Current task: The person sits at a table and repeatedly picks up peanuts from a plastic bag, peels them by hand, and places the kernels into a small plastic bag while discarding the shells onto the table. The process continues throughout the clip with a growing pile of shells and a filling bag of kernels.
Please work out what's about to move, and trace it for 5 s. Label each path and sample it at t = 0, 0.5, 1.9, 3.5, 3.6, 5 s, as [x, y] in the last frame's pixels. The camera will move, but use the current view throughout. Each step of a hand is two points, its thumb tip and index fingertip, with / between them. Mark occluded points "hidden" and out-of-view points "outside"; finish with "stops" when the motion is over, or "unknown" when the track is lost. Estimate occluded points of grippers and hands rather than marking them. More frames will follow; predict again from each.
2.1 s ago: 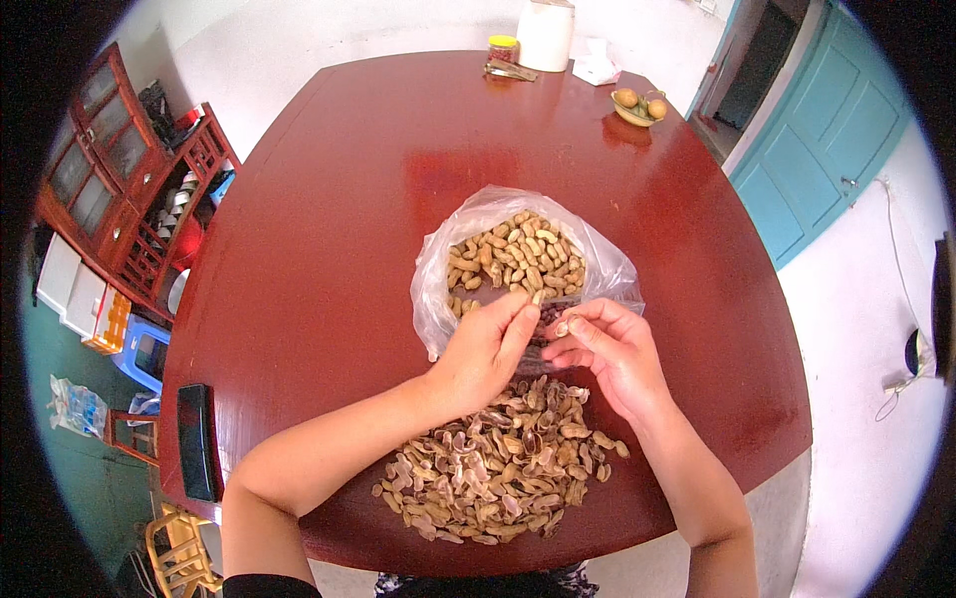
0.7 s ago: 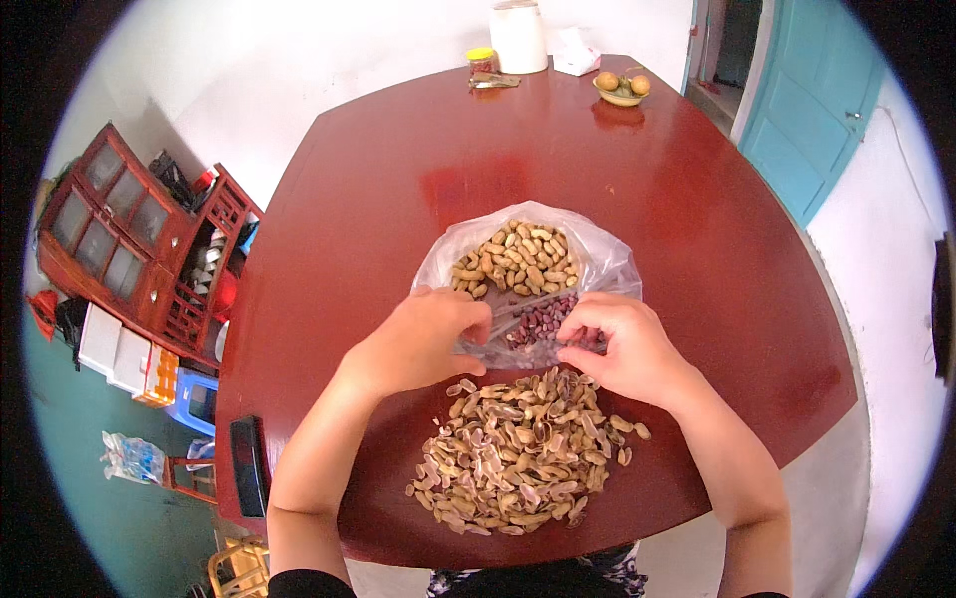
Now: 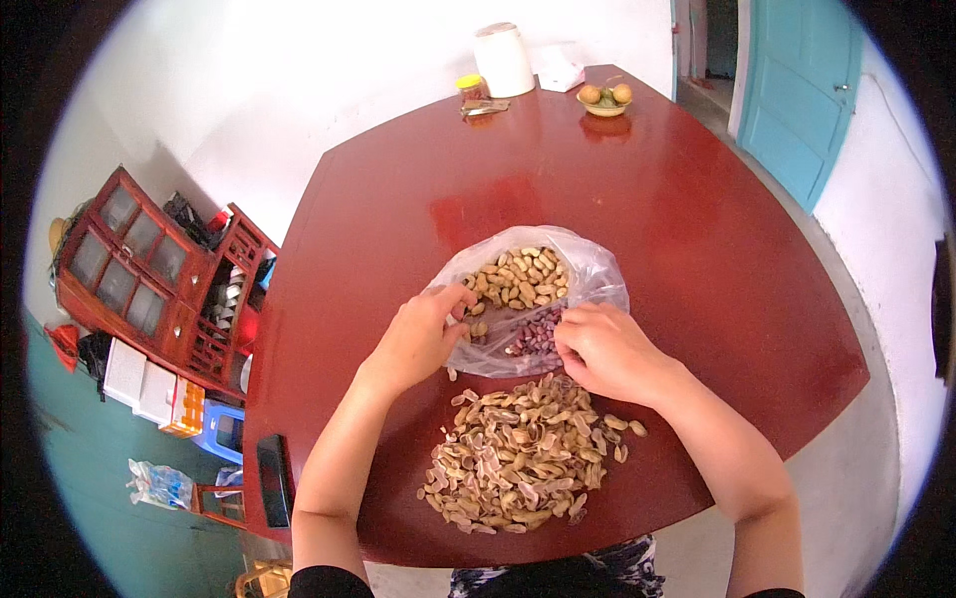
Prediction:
small clear plastic bag of kernels: [533, 336] [529, 342] [531, 347] [524, 360] stops
peanut pod: hidden hidden [507, 320] [538, 337] stops
left hand: [466, 322]/[471, 302] [474, 341]/[467, 311] [496, 317]/[504, 308] [529, 330]/[544, 359] [531, 331]/[545, 361] [524, 327]/[526, 357]
right hand: [571, 354]/[578, 352] [568, 357]/[561, 355] [562, 359]/[558, 345] [538, 348]/[542, 352] [537, 349]/[541, 354] [548, 347]/[542, 349]

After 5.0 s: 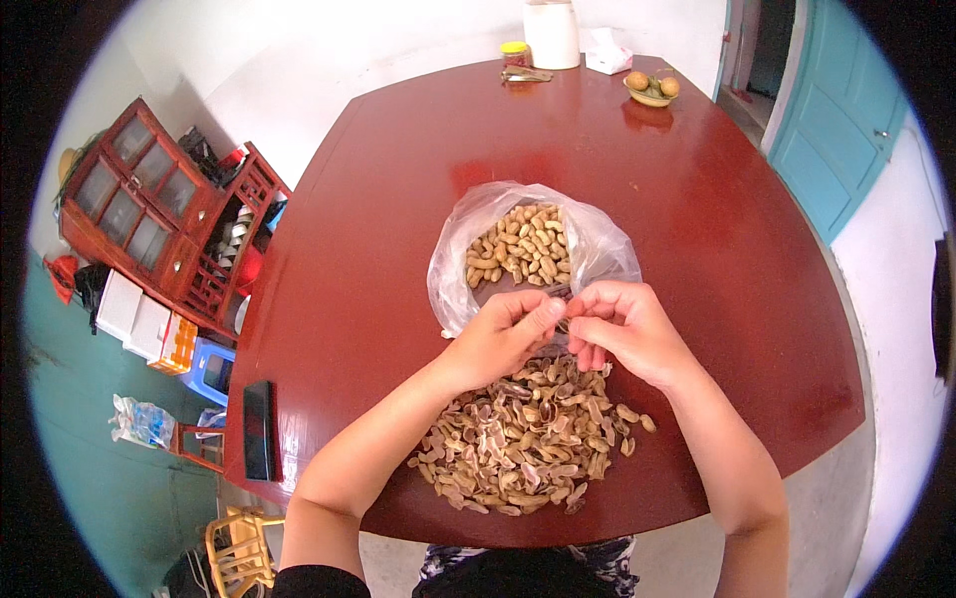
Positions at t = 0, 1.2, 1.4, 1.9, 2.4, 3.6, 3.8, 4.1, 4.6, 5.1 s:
peanut pod: hidden [566, 293] [567, 299] [573, 314] [572, 312] [566, 304] stops
left hand: [550, 299]/[547, 332] [553, 297]/[554, 295] [557, 304]/[553, 302] [557, 320]/[556, 310] [562, 309]/[562, 307] [552, 300]/[551, 308] [545, 292]/[546, 302] [551, 298]/[553, 308] [564, 314]/[561, 313] [557, 311]/[564, 319]
right hand: [573, 324]/[565, 325] [580, 299]/[571, 304] [566, 315]/[561, 316] [572, 323]/[569, 322] [579, 307]/[574, 317] [576, 308]/[581, 311] [589, 297]/[593, 303] [586, 302]/[582, 297] [577, 303]/[570, 302] [579, 299]/[574, 304]

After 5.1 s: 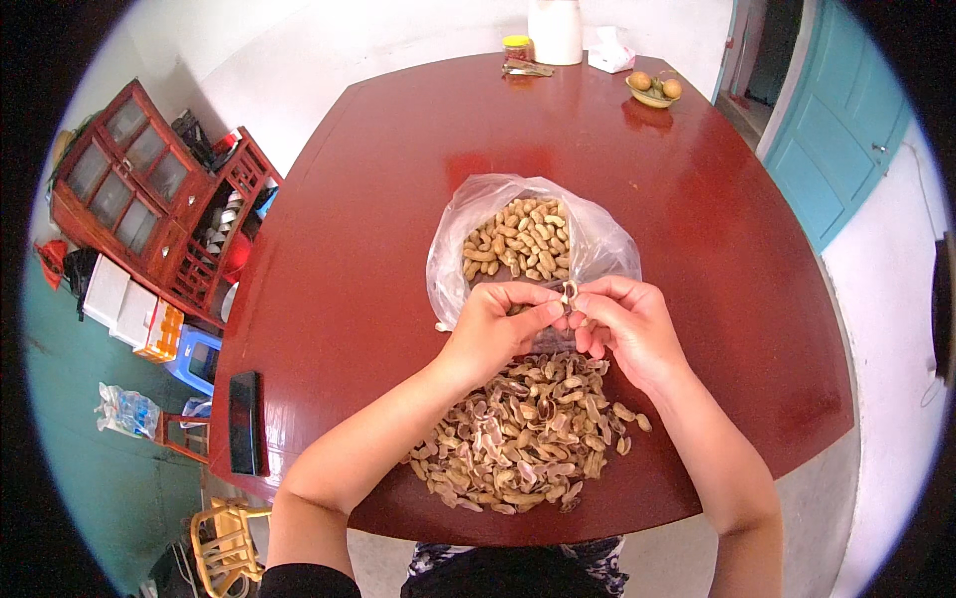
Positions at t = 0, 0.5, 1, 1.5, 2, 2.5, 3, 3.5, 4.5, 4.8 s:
small clear plastic bag of kernels: [556, 332] [556, 332] [556, 332] [556, 332] [556, 332] [568, 308] [574, 309] [565, 303] [554, 327] [558, 330]
peanut pod: [569, 295] [562, 293] [558, 287] [568, 306] [568, 312] [576, 389] hidden hidden hidden hidden
left hand: [557, 307]/[564, 315] [553, 303]/[557, 306] [552, 299]/[550, 301] [562, 318]/[557, 317] [559, 324]/[552, 325] [562, 395]/[565, 386] [538, 344]/[530, 333] [535, 328]/[523, 326] [513, 315]/[542, 306] [546, 309]/[561, 268]
right hand: [580, 296]/[574, 300] [576, 307]/[572, 294] [578, 304]/[586, 303] [575, 309]/[572, 296] [578, 309]/[574, 299] [620, 298]/[607, 280] [637, 310]/[629, 296] [616, 338]/[608, 314] [603, 323]/[583, 303] [587, 313]/[578, 285]

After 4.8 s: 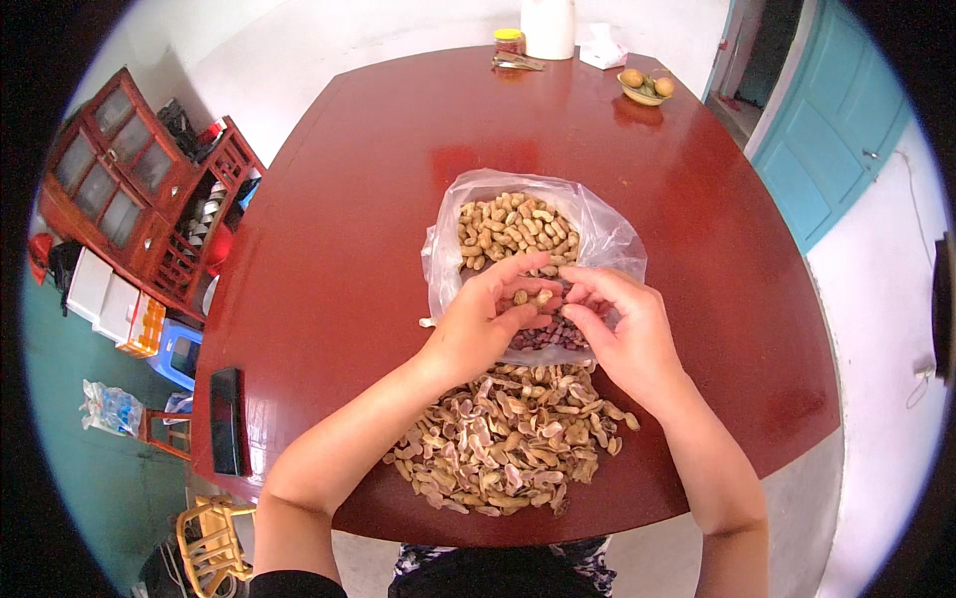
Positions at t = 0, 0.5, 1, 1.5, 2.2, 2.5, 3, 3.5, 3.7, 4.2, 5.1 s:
peanut pod: [544, 298] [559, 297] [554, 300] [559, 293] [557, 299] [556, 296] [551, 305] [568, 308] [575, 309] [593, 311] [603, 322]
peanut pod: [520, 298] [514, 301] hidden hidden hidden hidden hidden [542, 309] [547, 314] [560, 304] [569, 309]
left hand: [534, 305]/[550, 264] [550, 301]/[547, 294] [544, 298]/[547, 300] [549, 304]/[547, 303] [547, 309]/[543, 293] [542, 312]/[539, 294] [547, 315]/[546, 291] [537, 321]/[549, 262] [546, 316]/[552, 263] [544, 297]/[546, 274] [552, 302]/[564, 312]
right hand: [577, 310]/[568, 281] [564, 303]/[564, 294] [560, 311]/[556, 301] [569, 302]/[565, 286] [566, 305]/[559, 287] [565, 309]/[558, 288] [565, 307]/[561, 294] [564, 314]/[559, 302] [560, 327]/[557, 307] [562, 318]/[556, 297] [562, 320]/[575, 321]

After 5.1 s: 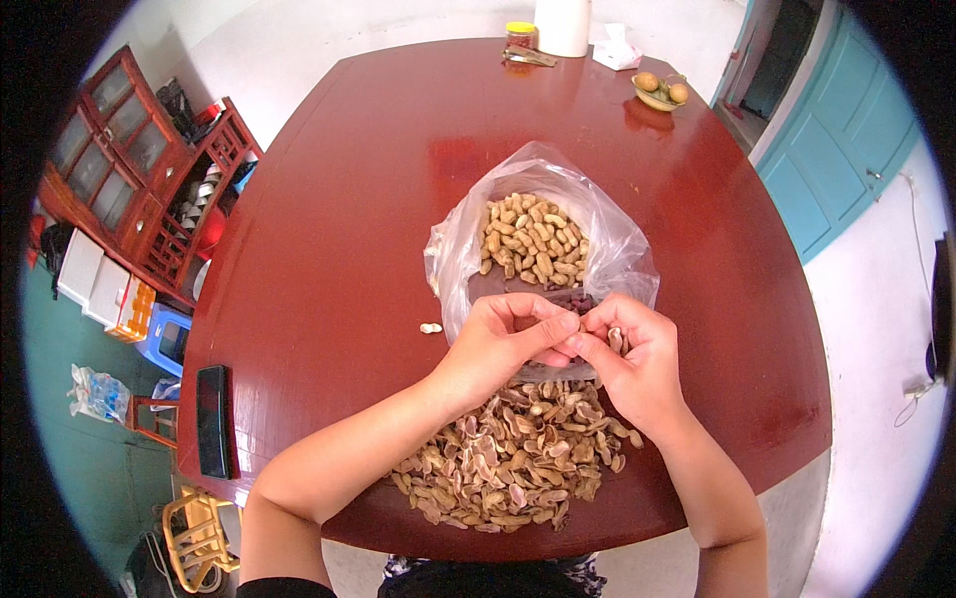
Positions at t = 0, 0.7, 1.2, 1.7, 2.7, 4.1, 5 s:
peanut pod: [581, 323] [582, 314] [601, 308] [568, 324] hidden hidden hidden
peanut pod: hidden hidden hidden hidden hidden [570, 310] [572, 330]
left hand: [563, 315]/[574, 325] [557, 307]/[566, 302] [522, 264]/[551, 265] [520, 259]/[562, 256] [513, 294]/[524, 278] [561, 324]/[556, 317] [567, 346]/[560, 331]
right hand: [573, 335]/[587, 336] [579, 327]/[585, 317] [599, 318]/[598, 304] [572, 342]/[577, 333] [564, 365]/[568, 349] [580, 319]/[573, 303] [575, 335]/[577, 336]

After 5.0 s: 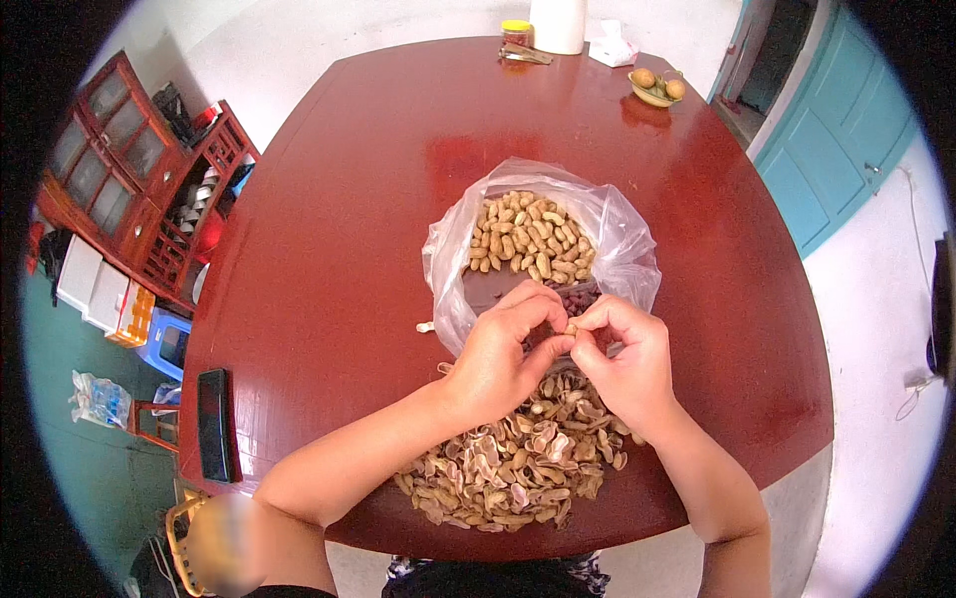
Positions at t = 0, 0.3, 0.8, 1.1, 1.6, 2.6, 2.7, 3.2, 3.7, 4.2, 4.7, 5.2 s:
peanut pod: [572, 327] [568, 312] [567, 319] [568, 324] [578, 317] [568, 318] [565, 316] [572, 313] [574, 316] [565, 389] hidden hidden
peanut pod: hidden hidden hidden hidden hidden [526, 319] [521, 317] [526, 314] [531, 311] [520, 290] [557, 323] [568, 315]
left hand: [567, 344]/[560, 329] [564, 330]/[551, 320] [559, 330]/[556, 314] [558, 335]/[553, 330] [562, 326]/[554, 324] [558, 319]/[551, 323] [558, 316]/[552, 321] [553, 307]/[547, 304] [563, 314]/[565, 308] [527, 294]/[549, 258] [565, 334]/[562, 249] [555, 323]/[562, 279]
right hand: [575, 333]/[577, 334] [581, 319]/[572, 309] [575, 328]/[571, 314] [575, 336]/[572, 323] [585, 314]/[577, 311] [575, 319]/[564, 313] [575, 317]/[565, 311] [581, 315]/[580, 305] [582, 320]/[581, 309] [574, 382]/[568, 382] [575, 329]/[572, 321] [572, 328]/[573, 323]

